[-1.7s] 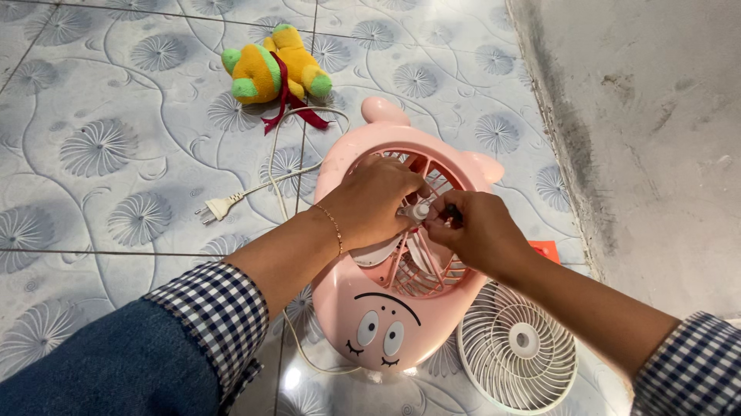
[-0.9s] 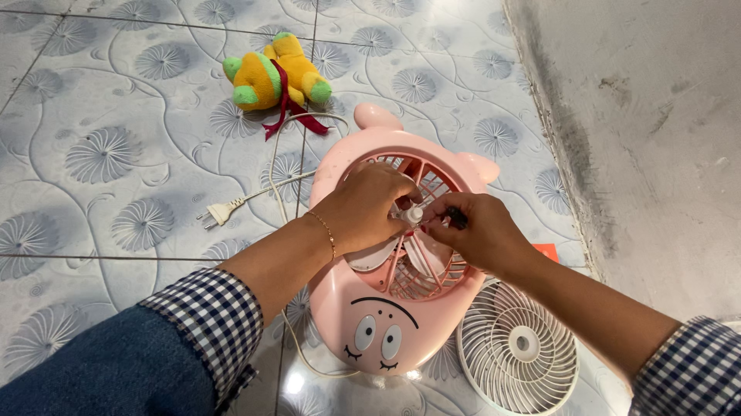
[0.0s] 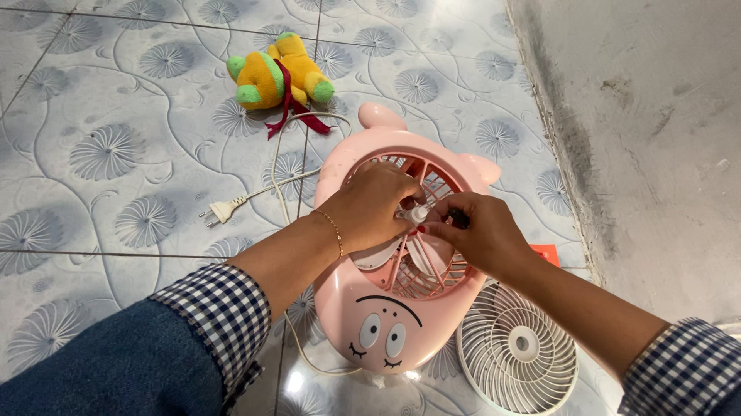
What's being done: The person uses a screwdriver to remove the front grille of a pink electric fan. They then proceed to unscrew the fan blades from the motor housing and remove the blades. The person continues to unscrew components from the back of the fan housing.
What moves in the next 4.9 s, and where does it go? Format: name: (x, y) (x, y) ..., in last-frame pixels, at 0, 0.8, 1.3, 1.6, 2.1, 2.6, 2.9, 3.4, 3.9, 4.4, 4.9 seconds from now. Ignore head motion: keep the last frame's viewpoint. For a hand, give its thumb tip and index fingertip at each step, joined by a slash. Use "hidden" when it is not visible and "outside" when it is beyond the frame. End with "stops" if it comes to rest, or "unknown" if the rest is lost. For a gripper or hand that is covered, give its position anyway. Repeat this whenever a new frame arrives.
pink cartoon-face electric fan: (403, 240) (403, 239) (403, 238) (402, 238) (400, 238) (406, 233) (406, 233) (406, 233) (406, 233) (406, 233) (432, 249)
black-handled screwdriver: (457, 218) (460, 220) (458, 217) (457, 213) (473, 214) (574, 237) (599, 267) (586, 273) (598, 262) (580, 227) (474, 192)
left hand: (412, 227)/(417, 205) (412, 225)/(415, 205) (409, 226)/(414, 204) (411, 224)/(416, 204) (428, 220)/(430, 195) (515, 233)/(524, 227) (547, 259)/(551, 248) (549, 266)/(557, 250) (558, 268)/(568, 250) (496, 226)/(515, 210) (409, 217)/(414, 204)
right hand: (426, 231)/(434, 224) (430, 229)/(429, 221) (429, 228)/(434, 224) (429, 228)/(431, 223) (445, 222)/(444, 220) (544, 239)/(533, 240) (572, 269)/(566, 269) (566, 273)/(564, 275) (603, 252)/(584, 261) (600, 189)/(561, 219) (474, 186)/(471, 180)

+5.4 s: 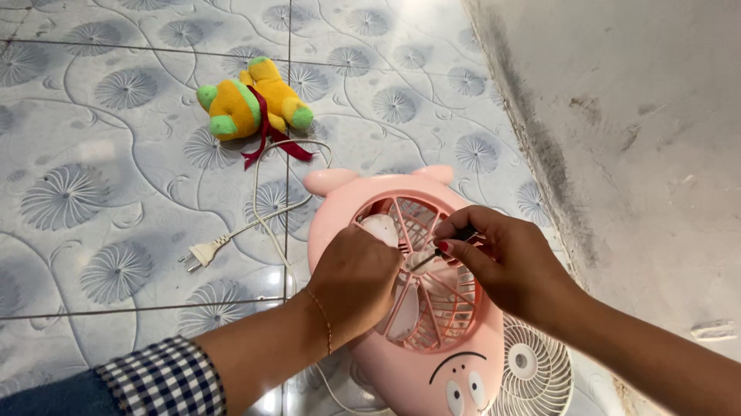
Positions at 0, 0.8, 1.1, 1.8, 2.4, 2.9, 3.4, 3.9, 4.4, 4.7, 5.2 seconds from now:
black-handled screwdriver: (446, 246) (423, 259) (416, 254) (423, 255) (418, 258) (423, 256) (429, 255) (421, 260) (415, 262) (418, 260) (424, 256)
left hand: (388, 278)/(387, 279) (392, 270)/(393, 272) (397, 271)/(393, 272) (390, 269)/(386, 275) (387, 269)/(387, 273) (418, 265)/(414, 256) (394, 284)/(384, 253) (391, 273)/(393, 269) (394, 273)/(400, 270) (393, 262)/(391, 252) (372, 246)/(374, 208)
right hand: (448, 246)/(443, 239) (421, 251)/(445, 264) (429, 258)/(439, 252) (439, 257)/(463, 256) (444, 252)/(419, 246) (451, 258)/(417, 245) (426, 250)/(458, 271) (432, 258)/(443, 256) (437, 254)/(431, 239) (433, 248)/(417, 237) (410, 254)/(452, 265)

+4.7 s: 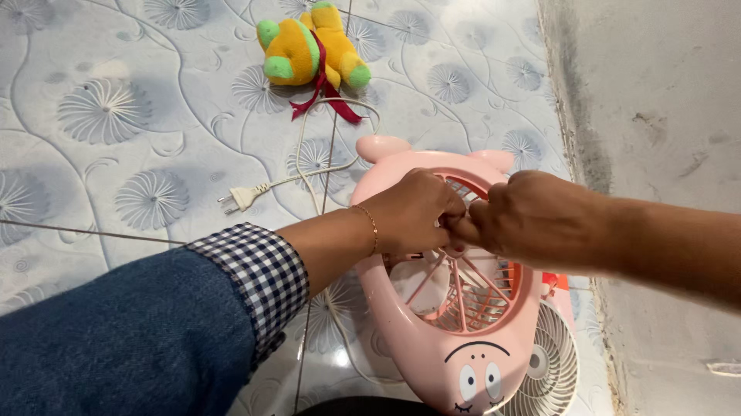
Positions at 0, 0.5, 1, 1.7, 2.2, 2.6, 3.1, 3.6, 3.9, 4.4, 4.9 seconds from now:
pink cartoon-face electric fan: (449, 273) (460, 273) (453, 277) (460, 273) (465, 271) (465, 274) (465, 273) (467, 270) (468, 270) (448, 263) (552, 274)
black-handled screwdriver: (471, 241) (480, 239) (467, 243) (472, 236) (482, 220) (473, 230) (478, 226) (531, 244) (549, 253) (549, 271) (677, 247)
left hand: (443, 239)/(441, 229) (437, 217)/(447, 178) (440, 247)/(437, 250) (436, 250)/(432, 253) (438, 251)/(431, 258) (440, 253)/(427, 255) (438, 250)/(431, 256) (476, 249)/(477, 233) (464, 244)/(469, 233) (477, 362)/(514, 284) (526, 297)/(535, 221)
right hand: (490, 232)/(473, 218) (467, 233)/(507, 252) (469, 238)/(504, 249) (491, 242)/(517, 230) (465, 224)/(486, 229) (486, 237)/(489, 229) (499, 235)/(467, 207) (534, 246)/(525, 276) (559, 261)/(541, 285) (560, 287)/(540, 305) (698, 262)/(647, 261)

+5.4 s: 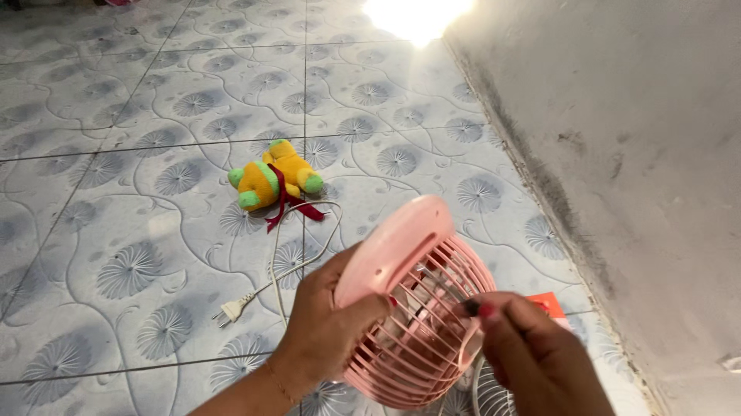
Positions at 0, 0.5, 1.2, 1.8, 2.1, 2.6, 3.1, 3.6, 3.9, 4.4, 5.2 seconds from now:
pink cartoon-face electric fan: (411, 306) (405, 301) (382, 286) (386, 293) (376, 278) (369, 283) (377, 280) stops
black-handled screwdriver: (469, 307) (403, 299) (365, 253) (406, 278) (417, 295) (410, 289) (420, 287) (437, 301) (429, 291) (422, 293) (423, 281)
left hand: (386, 307)/(392, 247) (358, 288)/(366, 272) (334, 264)/(347, 255) (359, 291)/(356, 231) (361, 279)/(360, 223) (346, 234)/(379, 206) (372, 278)/(389, 262) (376, 280)/(395, 259) (376, 282)/(392, 251) (380, 276)/(384, 262) (383, 275)/(388, 257)
right hand: (488, 314)/(471, 308) (404, 310)/(400, 297) (359, 260)/(368, 258) (406, 286)/(411, 293) (435, 292)/(417, 321) (411, 294)/(405, 310) (415, 301)/(419, 286) (460, 299)/(439, 326) (439, 298)/(431, 316) (418, 307)/(421, 292) (416, 294)/(425, 272)

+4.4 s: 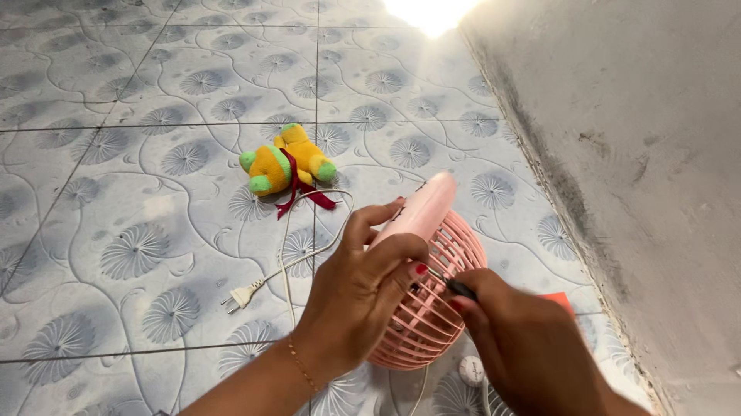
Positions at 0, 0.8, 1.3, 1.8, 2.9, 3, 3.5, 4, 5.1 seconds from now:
black-handled screwdriver: (460, 288) (462, 275) (464, 275) (478, 295) (466, 273) (453, 273) (463, 280) (477, 289) (476, 276)
right hand: (457, 302)/(457, 286) (456, 289)/(464, 267) (472, 287)/(463, 276) (477, 265)/(458, 313) (477, 289)/(471, 272) (470, 299)/(465, 262) (474, 281)/(459, 315) (489, 266)/(484, 310) (477, 280)/(471, 269)

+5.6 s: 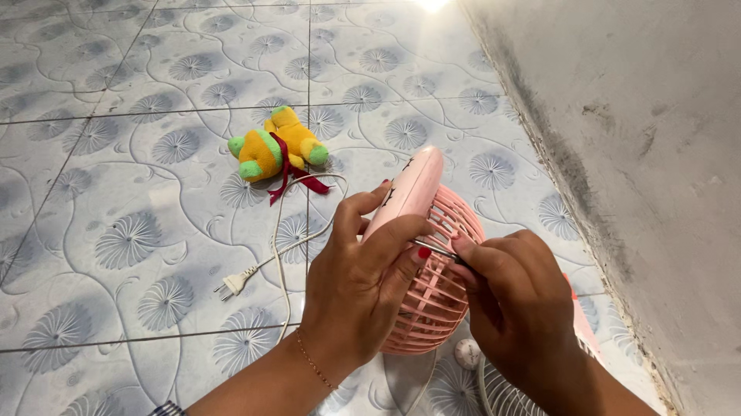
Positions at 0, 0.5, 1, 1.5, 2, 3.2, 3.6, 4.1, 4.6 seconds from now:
pink cartoon-face electric fan: (413, 254) (414, 253) (415, 253) (417, 253) (431, 262) (392, 268) (399, 268) (403, 251) (417, 250)
black-handled screwdriver: (461, 259) (449, 253) (462, 254) (476, 257) (506, 296) (425, 260) (422, 265) (432, 309) (453, 322)
left hand: (421, 251)/(428, 226) (422, 250)/(425, 229) (415, 254)/(424, 220) (379, 286)/(371, 228) (400, 289)/(405, 270) (329, 230)/(366, 253) (337, 237)/(367, 260) (383, 279)/(376, 273) (408, 293)/(380, 275)
right hand: (454, 267)/(460, 246) (461, 265)/(459, 253) (466, 257)/(450, 287) (473, 269)/(484, 253) (529, 308)/(514, 305) (413, 269)/(424, 270) (427, 268)/(440, 286) (439, 315)/(451, 300) (460, 315)/(460, 340)

